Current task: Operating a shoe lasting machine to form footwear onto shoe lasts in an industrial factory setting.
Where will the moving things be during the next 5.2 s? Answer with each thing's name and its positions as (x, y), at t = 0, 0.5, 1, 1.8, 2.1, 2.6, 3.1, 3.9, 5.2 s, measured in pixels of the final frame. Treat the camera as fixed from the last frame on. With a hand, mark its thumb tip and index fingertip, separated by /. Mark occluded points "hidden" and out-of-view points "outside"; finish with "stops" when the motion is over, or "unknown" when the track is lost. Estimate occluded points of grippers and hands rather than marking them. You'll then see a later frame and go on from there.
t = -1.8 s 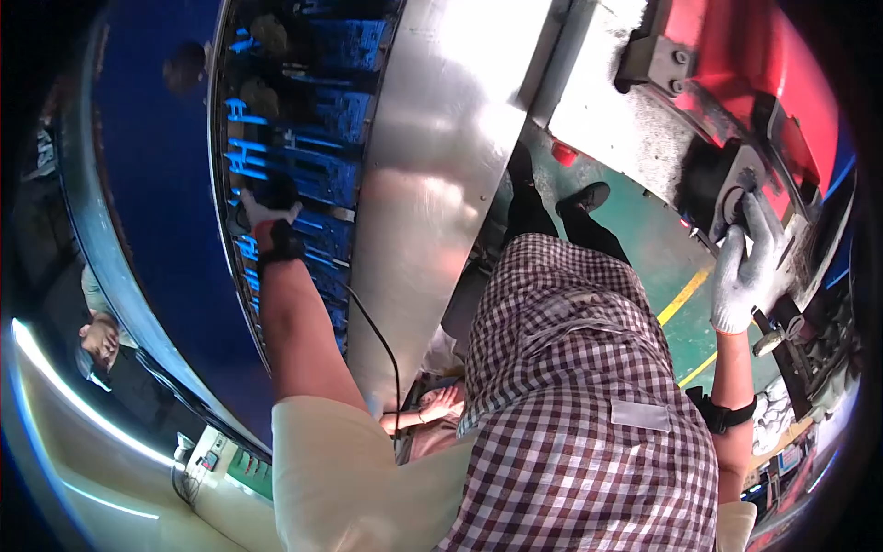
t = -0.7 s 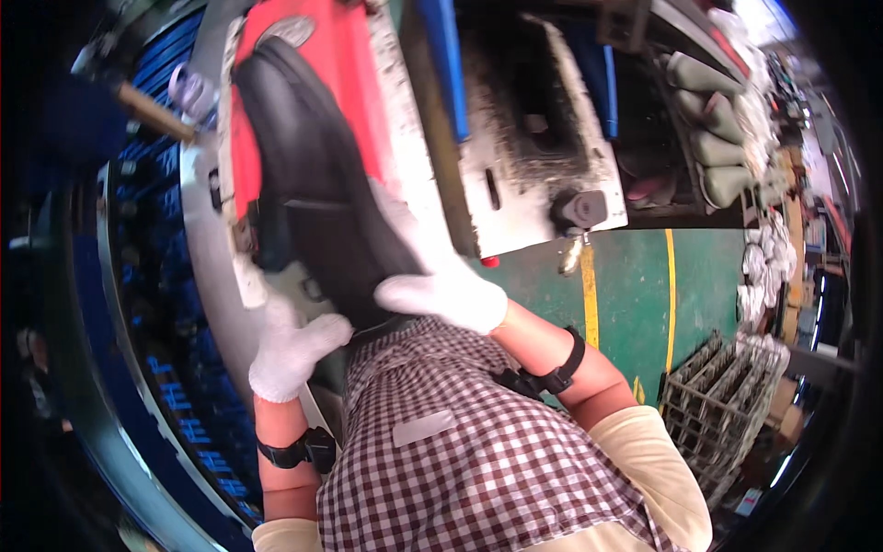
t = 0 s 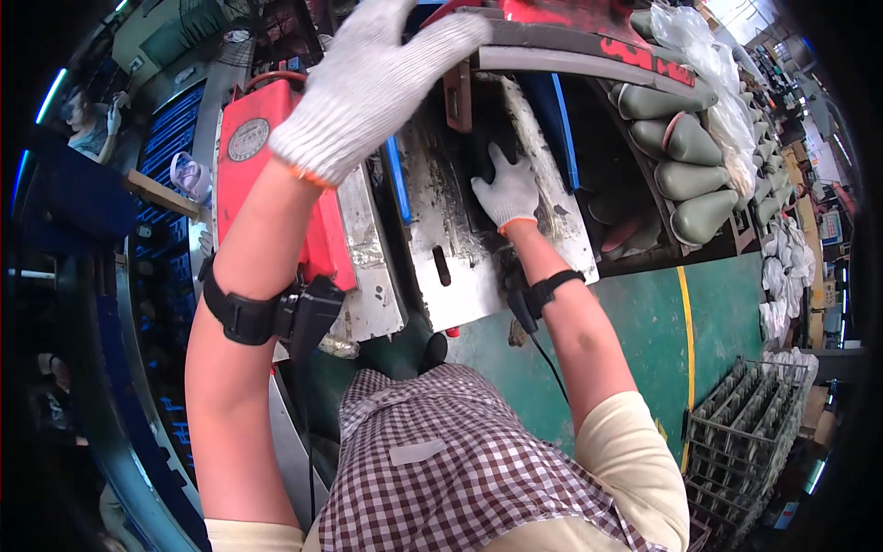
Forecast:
red press lid with handle: (566, 34) (565, 37) (512, 125) (484, 151) stops
red press lid with handle: (269, 186) (269, 186) (269, 186) (269, 186) (269, 186) (252, 213) (248, 212) (243, 216) (260, 233)
rotary latch with taped lever: (515, 297) (515, 297) (515, 297) (530, 280) stops
rotary latch with taped lever: (290, 327) (290, 327) (290, 327) (290, 327) (290, 327) (280, 342) (281, 340) (290, 338) (280, 341)
left hand: (477, 24)/outside outside (532, 207)/(558, 164) (495, 250)/(515, 238) (438, 273)/(457, 252) (309, 298)/(290, 293) (315, 301)/(298, 291) (321, 304)/(300, 296) (310, 300)/(297, 290)
right hand: (480, 179)/(497, 144) (487, 177)/(508, 149) (552, 309)/(540, 311) (592, 291)/(587, 278) (574, 284)/(575, 270) (345, 354)/(350, 336) (320, 351)/(326, 333) (326, 346)/(331, 331) (321, 349)/(322, 331)

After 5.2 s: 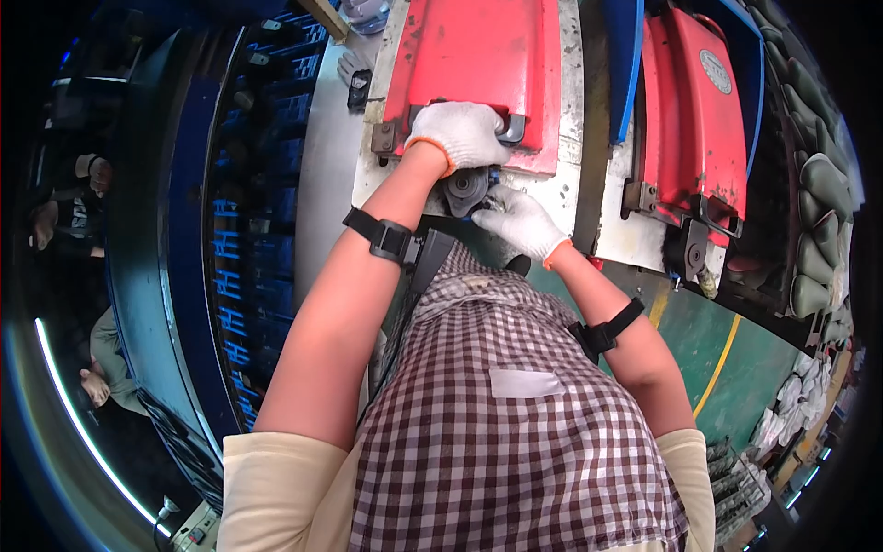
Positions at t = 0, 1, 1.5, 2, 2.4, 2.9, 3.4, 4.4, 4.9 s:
black shoe on green last: hidden hidden hidden (481, 42) (506, 101) (477, 222) (445, 224) (248, 225) (241, 216)
red press lid with handle: (476, 62) (477, 58) (481, 34) outside outside outside outside hidden hidden
left hand: (505, 158)/(483, 141) (524, 167)/(486, 145) (519, 120)/(494, 101) unknown
right hand: (477, 216)/(476, 198) (438, 248)/(442, 253) (474, 212)/(485, 235) (444, 78)/(489, 39) (555, 145)/(530, 113) (558, 263)/(514, 226) (524, 238)/(477, 222) (436, 178)/(438, 167) (434, 177)/(438, 169)

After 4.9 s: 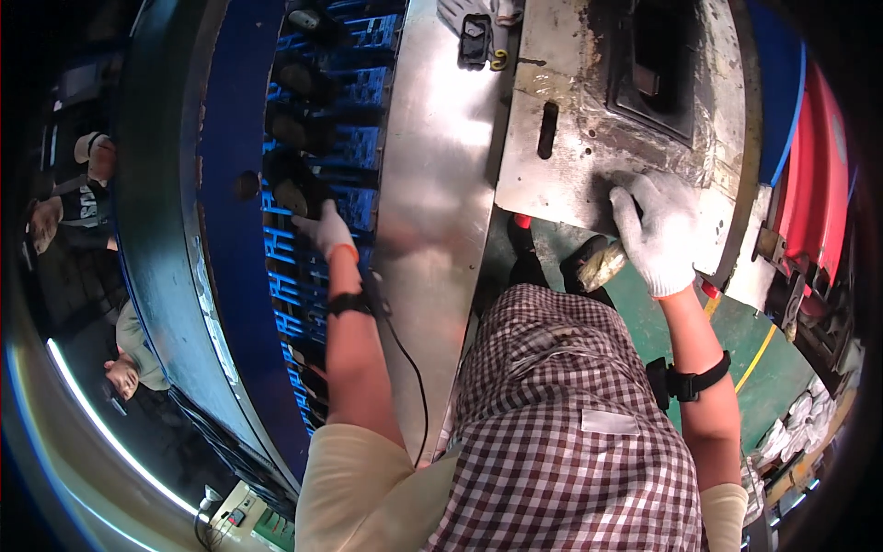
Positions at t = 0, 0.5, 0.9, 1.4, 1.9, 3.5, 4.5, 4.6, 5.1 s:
black shoe on green last: hidden hidden hidden hidden (298, 276) (674, 49) hidden hidden hidden
rotary latch with taped lever: (617, 217) (617, 217) (617, 217) (617, 217) (617, 217) (617, 217) (655, 217) (659, 217) (679, 222)
left hand: (326, 201)/(294, 219) (525, 156)/(496, 115) (517, 153)/(493, 118) (306, 249)/(314, 278) (308, 275)/(303, 268) unknown
right hand: (620, 194)/(623, 184) (618, 191)/(625, 190) (623, 189)/(629, 186) (628, 188)/(632, 180) (626, 194)/(628, 183) (712, 95)/(725, 86) (596, 237)/(556, 228) (600, 243)/(567, 240) (755, 269)/(748, 258)

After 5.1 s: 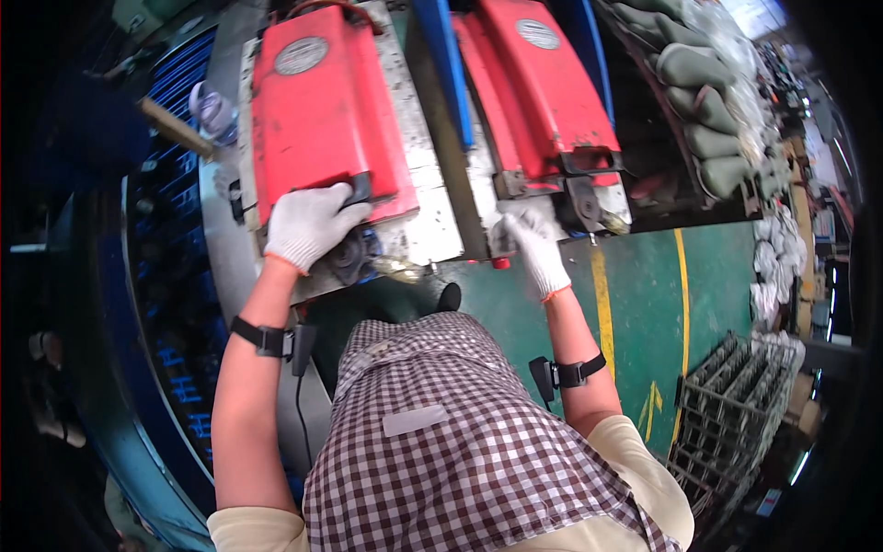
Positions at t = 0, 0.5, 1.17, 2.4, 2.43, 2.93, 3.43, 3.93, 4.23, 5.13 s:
black shoe on green last: hidden hidden hidden hidden hidden hidden hidden hidden (538, 98) (503, 242)
red press lid with handle: (538, 90) (538, 90) (536, 89) (523, 94) (523, 94) (519, 93) (520, 89) (601, 62) (630, 8) outside
left hand: (364, 209)/(340, 208) (460, 180)/(460, 155) (565, 179)/(585, 162) (564, 179)/(581, 164) (564, 180)/(581, 164) (564, 180)/(581, 163) (574, 177)/(591, 156) (621, 100)/(644, 64) (662, 10)/outside (491, 235)/(453, 141)
right hand: (506, 217)/(499, 214) (607, 198)/(608, 199) (606, 203)/(606, 205) (602, 206)/(604, 208) (602, 206)/(604, 208) (604, 203)/(605, 206) (561, 256)/(578, 226) (586, 150)/(585, 135) (526, 129)/(544, 92) (571, 256)/(514, 232)

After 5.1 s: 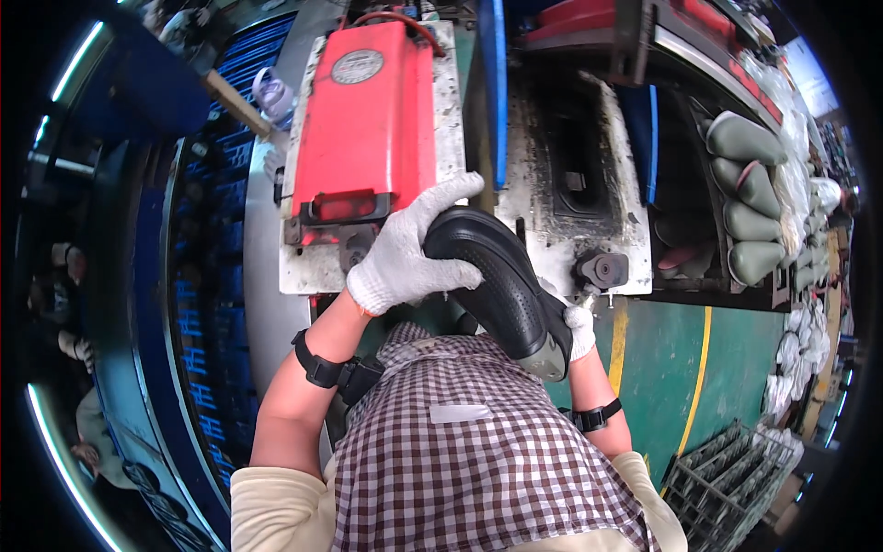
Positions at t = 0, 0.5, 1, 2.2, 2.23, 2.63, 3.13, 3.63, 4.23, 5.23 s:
black shoe on green last: (499, 287) (429, 296) (353, 285) (243, 317) (245, 318) (256, 319) (268, 320) (248, 330) (201, 308) (205, 297)
left hand: (477, 279)/(466, 181) (356, 238)/(358, 216) (268, 235)/(283, 221) (283, 370)/(229, 308) (283, 371)/(230, 308) (286, 370)/(236, 312) (287, 362)/(245, 306) (251, 340)/(238, 321) (192, 295)/(190, 299) (202, 373)/(211, 369)
right hand: (568, 315)/(522, 278) (528, 292)/(455, 299) (417, 239)/(349, 276) (241, 250)/(246, 258) (244, 251)/(250, 266) (253, 264)/(266, 272) (268, 266)/(285, 276) (353, 270)/(344, 250) (387, 275)/(369, 257) (405, 270)/(387, 253)

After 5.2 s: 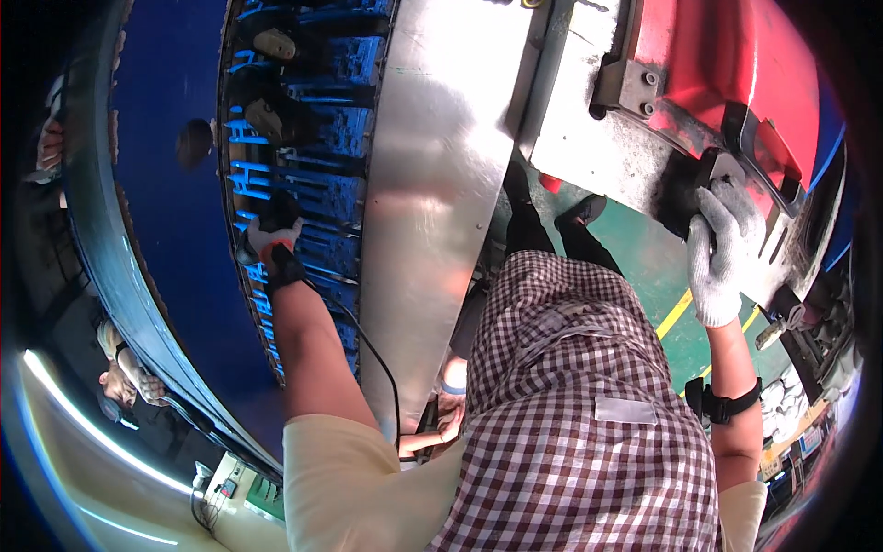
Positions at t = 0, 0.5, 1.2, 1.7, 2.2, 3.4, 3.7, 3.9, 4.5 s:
black shoe on green last: (273, 215) (331, 209) (832, 265) (837, 186) (837, 189) hidden hidden hidden hidden
red press lid with handle: (731, 83) (731, 83) (731, 83) (731, 83) (731, 83) (731, 83) (731, 83) (731, 83) (745, 12)
left hand: (255, 217)/(267, 207) (341, 248)/(338, 214) unknown
right hand: (701, 219)/(705, 193) (687, 210)/(691, 187) (812, 330)/(829, 273) (815, 197)/(833, 184) (820, 196)/(831, 186) (770, 332)/(760, 319) (783, 326)/(784, 321) (797, 306)/(796, 300) (799, 290)/(794, 288)

